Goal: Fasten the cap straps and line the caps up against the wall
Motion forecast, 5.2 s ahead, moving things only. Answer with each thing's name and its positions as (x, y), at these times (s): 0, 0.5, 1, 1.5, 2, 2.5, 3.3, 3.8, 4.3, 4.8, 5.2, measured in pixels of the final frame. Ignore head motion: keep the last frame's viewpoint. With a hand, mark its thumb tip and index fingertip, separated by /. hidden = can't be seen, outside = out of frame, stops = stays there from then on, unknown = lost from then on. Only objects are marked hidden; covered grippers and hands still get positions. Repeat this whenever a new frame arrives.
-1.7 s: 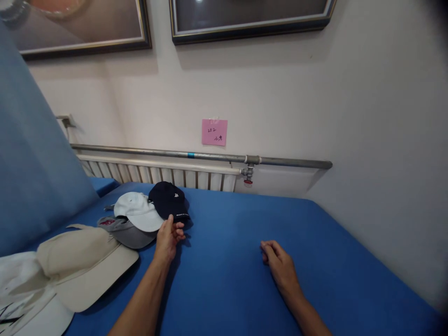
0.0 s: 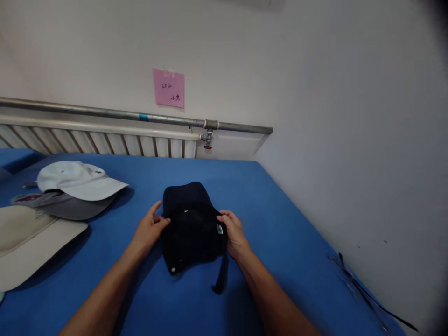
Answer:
dark navy baseball cap: (192, 227) (184, 228) (190, 226) (187, 224) (174, 222) (199, 217) (199, 212) (192, 218) (195, 218) (196, 221) (190, 220)
left hand: (171, 217)/(162, 201) (168, 221)/(163, 202) (168, 215)/(168, 209) (187, 247)/(199, 236) (182, 229)/(185, 212) (167, 223)/(181, 219) (179, 239)/(185, 237) (161, 225)/(162, 229) (190, 241)/(183, 257) (182, 251)/(177, 256) (148, 230)/(157, 226)
right hand: (218, 218)/(219, 214) (212, 226)/(208, 222) (219, 221)/(215, 210) (214, 225)/(206, 216) (213, 228)/(201, 227) (236, 208)/(232, 206) (215, 232)/(205, 232) (210, 237)/(202, 236) (198, 246)/(187, 242) (193, 253)/(187, 256) (230, 227)/(224, 225)

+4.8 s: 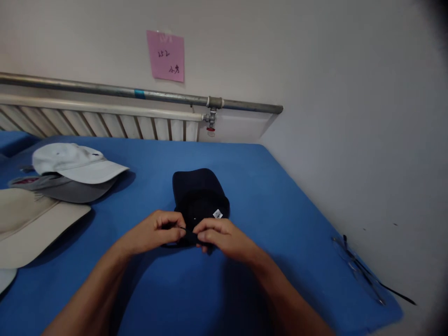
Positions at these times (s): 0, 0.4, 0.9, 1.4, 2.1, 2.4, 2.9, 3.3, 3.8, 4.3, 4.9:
dark navy baseball cap: (200, 203) (195, 203) (190, 202) (190, 208) (197, 206) stops
left hand: (187, 233)/(182, 238) (150, 213)/(160, 209) (152, 205)/(155, 209) (165, 223)/(170, 224) (178, 223)/(176, 227) (178, 223)/(176, 229) (179, 224)/(177, 231) (181, 226)/(177, 232) (183, 226)/(178, 232) (185, 226)/(179, 232) (187, 226)/(182, 232)
right hand: (198, 235)/(191, 238) (238, 209)/(232, 207) (246, 239)/(236, 233) (201, 211)/(199, 217) (192, 226)/(190, 231) (193, 225)/(192, 230) (189, 231)/(189, 236) (191, 231)/(191, 235) (189, 231)/(189, 236) (194, 232)/(193, 224) (195, 235)/(195, 224)

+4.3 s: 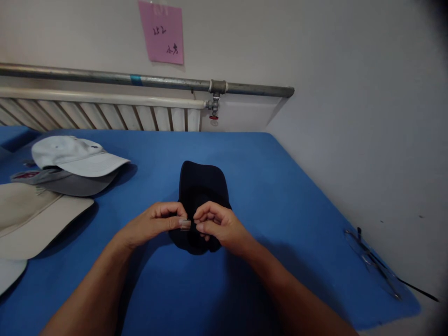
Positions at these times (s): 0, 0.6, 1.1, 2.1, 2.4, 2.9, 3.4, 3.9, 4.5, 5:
left hand: (187, 220)/(182, 227) (190, 220)/(185, 226) (187, 222)/(182, 226) (186, 226)/(189, 228) (187, 226)/(191, 227) (182, 204)/(190, 230) (194, 235)/(193, 241) (196, 239)/(189, 248) (195, 238)/(192, 248) (190, 244)/(192, 244)
right hand: (198, 226)/(196, 218) (198, 229)/(198, 218) (202, 228)/(199, 216) (210, 226)/(203, 226) (193, 244)/(190, 227) (200, 232)/(194, 225) (199, 235)/(194, 232) (197, 236)/(196, 240) (197, 240)/(197, 241) (197, 237)/(201, 245)

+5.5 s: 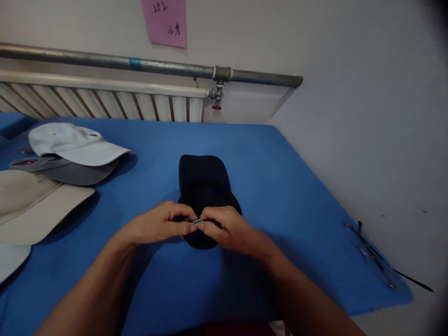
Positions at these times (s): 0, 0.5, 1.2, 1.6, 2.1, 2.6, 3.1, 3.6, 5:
left hand: (200, 226)/(196, 234) (191, 219)/(196, 222) (194, 213)/(187, 210) (195, 209)/(186, 214) (194, 213)/(190, 213) (195, 211)/(187, 215) (196, 214)/(190, 221) (197, 206)/(192, 214) (183, 221)/(202, 208)
right hand: (200, 223)/(205, 234) (195, 230)/(194, 219) (200, 218)/(195, 208) (200, 218)/(197, 211) (201, 214)/(197, 210) (199, 216)/(201, 214) (198, 205)/(203, 208) (204, 198)/(206, 204) (200, 225)/(198, 215)

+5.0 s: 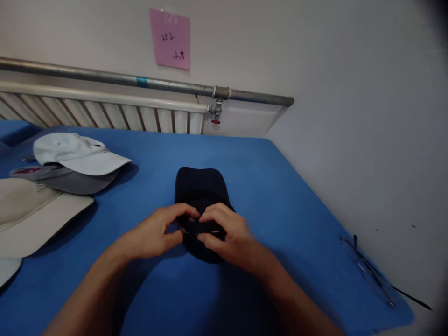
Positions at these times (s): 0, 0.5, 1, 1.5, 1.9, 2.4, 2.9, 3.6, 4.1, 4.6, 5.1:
dark navy baseball cap: (202, 207) (197, 216) (197, 216) (199, 215) (201, 211) (201, 211) stops
left hand: (182, 233)/(201, 220) (191, 254)/(185, 259) (194, 254)/(198, 255) (199, 244)/(195, 236) (200, 221)/(194, 221) (199, 224)/(191, 218) (200, 222)/(193, 219) (203, 230)/(194, 220) (202, 225)/(191, 217) (203, 226)/(192, 218) (199, 225)/(195, 219)
right hand: (200, 237)/(198, 226) (207, 240)/(201, 242) (213, 242)/(211, 246) (214, 231)/(213, 226) (214, 225)/(210, 227) (213, 228)/(209, 231) (212, 228)/(206, 233) (211, 225)/(209, 228) (206, 226)/(208, 228) (209, 225)/(207, 231) (205, 225)/(204, 231)

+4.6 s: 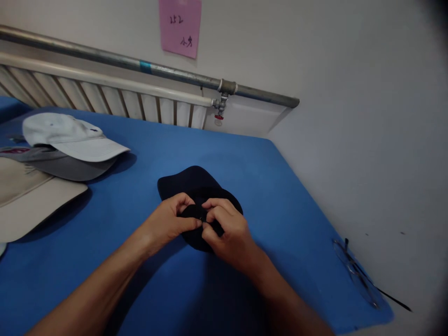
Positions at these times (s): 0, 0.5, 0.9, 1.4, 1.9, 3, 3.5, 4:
dark navy baseball cap: (199, 203) (199, 203) (199, 204) (201, 207) (202, 212) (206, 221) (193, 208) (185, 199)
left hand: (203, 221)/(192, 212) (199, 220)/(194, 213) (198, 217)/(192, 212) (195, 218)/(190, 213) (192, 207)/(196, 204) (193, 241)/(178, 257) unknown
right hand: (209, 221)/(207, 226) (205, 220)/(204, 226) (209, 220)/(206, 221) (219, 214)/(213, 205) (225, 213)/(214, 211) (232, 224)/(238, 221) (211, 224)/(204, 218) (222, 203)/(222, 198)

